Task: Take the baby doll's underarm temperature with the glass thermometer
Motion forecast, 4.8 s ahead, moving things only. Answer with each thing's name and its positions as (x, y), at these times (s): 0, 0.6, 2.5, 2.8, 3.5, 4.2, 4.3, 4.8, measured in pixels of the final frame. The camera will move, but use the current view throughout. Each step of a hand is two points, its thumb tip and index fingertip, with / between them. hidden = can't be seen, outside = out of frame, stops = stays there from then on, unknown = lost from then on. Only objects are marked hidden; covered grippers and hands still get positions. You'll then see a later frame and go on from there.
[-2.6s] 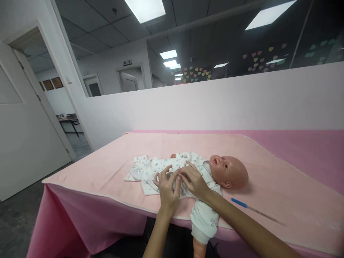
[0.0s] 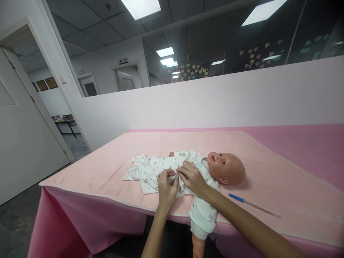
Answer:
left hand: (174, 179)/(174, 175) (171, 182)/(174, 177) (168, 182)/(169, 175) (164, 181)/(161, 176) (158, 177)/(155, 173) (177, 174)/(177, 173) stops

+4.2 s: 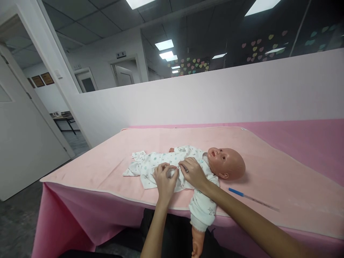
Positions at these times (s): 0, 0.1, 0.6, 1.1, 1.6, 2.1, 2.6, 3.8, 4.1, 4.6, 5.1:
left hand: (177, 170)/(176, 169) (177, 170)/(176, 169) (177, 170)/(176, 169) (178, 171)/(177, 169) (178, 171)/(178, 169) (179, 172)/(178, 169) (178, 172)/(177, 169) (177, 171)/(177, 171) (173, 169)/(176, 169) (171, 169)/(174, 168) (159, 168)/(163, 168)

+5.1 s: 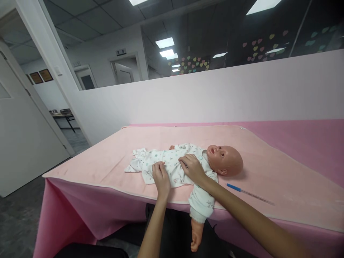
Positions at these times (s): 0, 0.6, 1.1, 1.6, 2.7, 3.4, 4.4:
glass thermometer with blue cap: (249, 194) (249, 194) (248, 193) (262, 186) (226, 132) (241, 108) outside
right hand: (181, 161)/(179, 163) (198, 167)/(195, 167) (250, 194)/(246, 192) (248, 183)/(253, 188) (253, 96)/(240, 102) (234, 104)/(225, 106) (286, 80)/(257, 86)

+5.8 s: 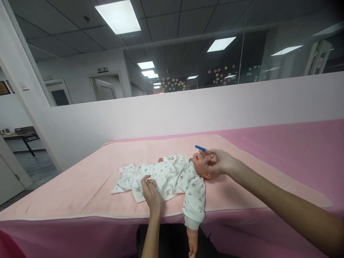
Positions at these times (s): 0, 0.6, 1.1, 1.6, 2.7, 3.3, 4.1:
glass thermometer with blue cap: (211, 153) (204, 130) (199, 152) (215, 185) stops
right hand: (210, 139)/(207, 139) (197, 130)/(195, 131) (193, 145)/(191, 146) (208, 177)/(210, 177) (233, 176)/(230, 175) stops

